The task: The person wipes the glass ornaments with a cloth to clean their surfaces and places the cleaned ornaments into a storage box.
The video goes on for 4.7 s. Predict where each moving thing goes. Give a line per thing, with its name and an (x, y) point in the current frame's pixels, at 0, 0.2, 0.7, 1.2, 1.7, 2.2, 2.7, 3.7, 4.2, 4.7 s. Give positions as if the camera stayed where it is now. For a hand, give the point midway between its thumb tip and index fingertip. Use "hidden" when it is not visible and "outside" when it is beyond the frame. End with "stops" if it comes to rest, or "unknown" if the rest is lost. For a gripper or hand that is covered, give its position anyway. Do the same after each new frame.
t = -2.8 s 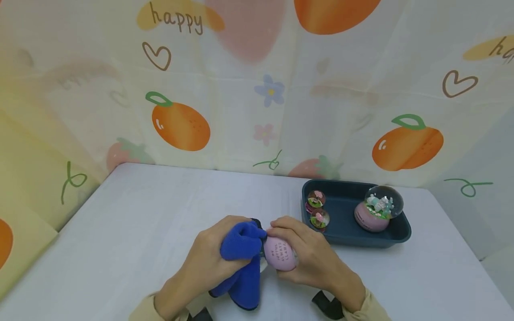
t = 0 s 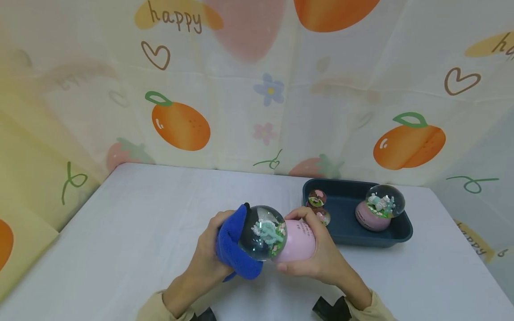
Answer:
blue cleaning cloth: (234, 245) (234, 246) (238, 248) (242, 248) (244, 250) (244, 261) (244, 266) (236, 268) (239, 262) (246, 262)
snow globe with smooth pink base: (277, 236) (277, 237) (274, 232) (272, 235) (271, 237) (272, 244) (272, 247) (276, 252) (274, 234) (279, 231)
left hand: (239, 231) (240, 231) (246, 229) (250, 230) (252, 230) (253, 238) (254, 243) (252, 252) (248, 238) (255, 237)
right hand: (278, 238) (277, 239) (273, 236) (272, 238) (274, 240) (270, 246) (272, 250) (277, 246) (273, 229) (266, 236)

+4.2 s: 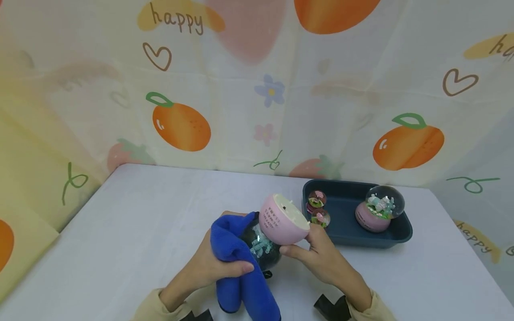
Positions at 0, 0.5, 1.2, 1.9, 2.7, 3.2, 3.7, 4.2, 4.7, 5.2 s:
blue cleaning cloth: (239, 261) (246, 262) (243, 257) (231, 242) (230, 261) (233, 253) (228, 253) (237, 256) (229, 249) (233, 261)
snow globe with smooth pink base: (275, 234) (279, 231) (283, 223) (278, 232) (279, 255) (280, 244) (279, 245) (281, 248) (279, 246) (278, 257)
left hand: (248, 237) (255, 237) (247, 225) (230, 216) (238, 229) (245, 231) (238, 227) (248, 231) (239, 223) (247, 233)
right hand: (273, 229) (266, 236) (277, 230) (273, 236) (272, 253) (276, 244) (276, 247) (273, 248) (274, 247) (271, 255)

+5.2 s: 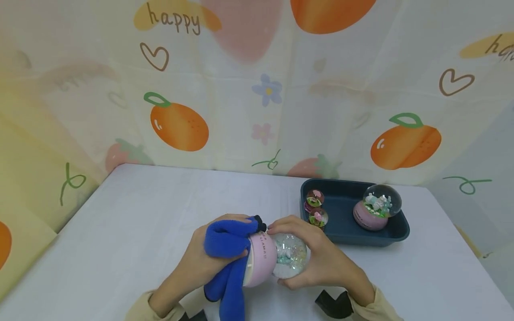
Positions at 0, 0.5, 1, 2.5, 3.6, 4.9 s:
blue cleaning cloth: (230, 260) (221, 246) (227, 247) (240, 267) (235, 263) (222, 269)
snow globe with smooth pink base: (275, 257) (275, 245) (275, 244) (279, 257) (276, 261) (271, 277)
left hand: (244, 232) (227, 216) (230, 222) (254, 241) (243, 233) (239, 252)
right hand: (268, 255) (274, 246) (270, 245) (266, 256) (266, 261) (269, 277)

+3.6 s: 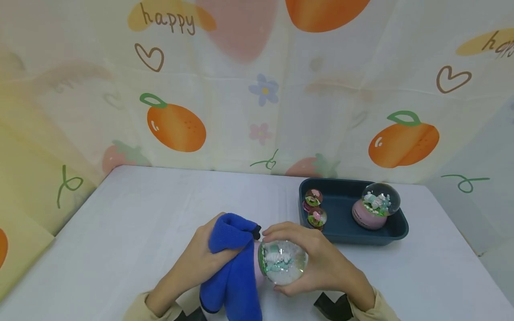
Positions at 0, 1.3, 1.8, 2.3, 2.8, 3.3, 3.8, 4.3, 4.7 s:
blue cleaning cloth: (233, 265) (219, 271) (222, 266) (227, 258) (233, 249) (239, 251) (237, 248) stops
snow globe with smooth pink base: (275, 262) (269, 279) (272, 267) (275, 260) (279, 237) (272, 238) (278, 231) (278, 228) (281, 224)
left hand: (241, 234) (236, 253) (232, 242) unknown
right hand: (265, 262) (268, 279) (270, 269) (273, 261) (275, 240) (264, 241) (273, 232) (281, 222) (287, 216)

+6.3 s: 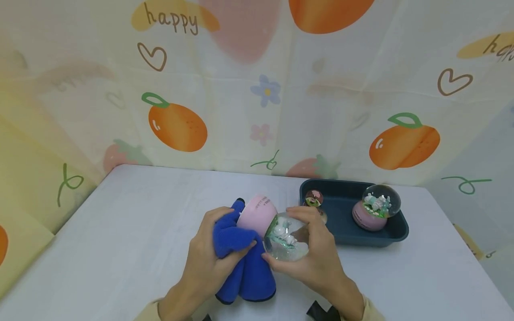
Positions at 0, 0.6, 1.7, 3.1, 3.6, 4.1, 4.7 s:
blue cleaning cloth: (241, 253) (234, 249) (232, 246) (240, 261) (240, 268) (243, 276) (250, 282)
snow globe with smooth pink base: (275, 228) (277, 229) (328, 199) (345, 205) (341, 208) stops
left hand: (238, 226) (224, 220) (226, 219) (245, 236) (248, 240) (254, 254) (263, 272)
right hand: (271, 233) (273, 230) (323, 198) (339, 199) (333, 203) stops

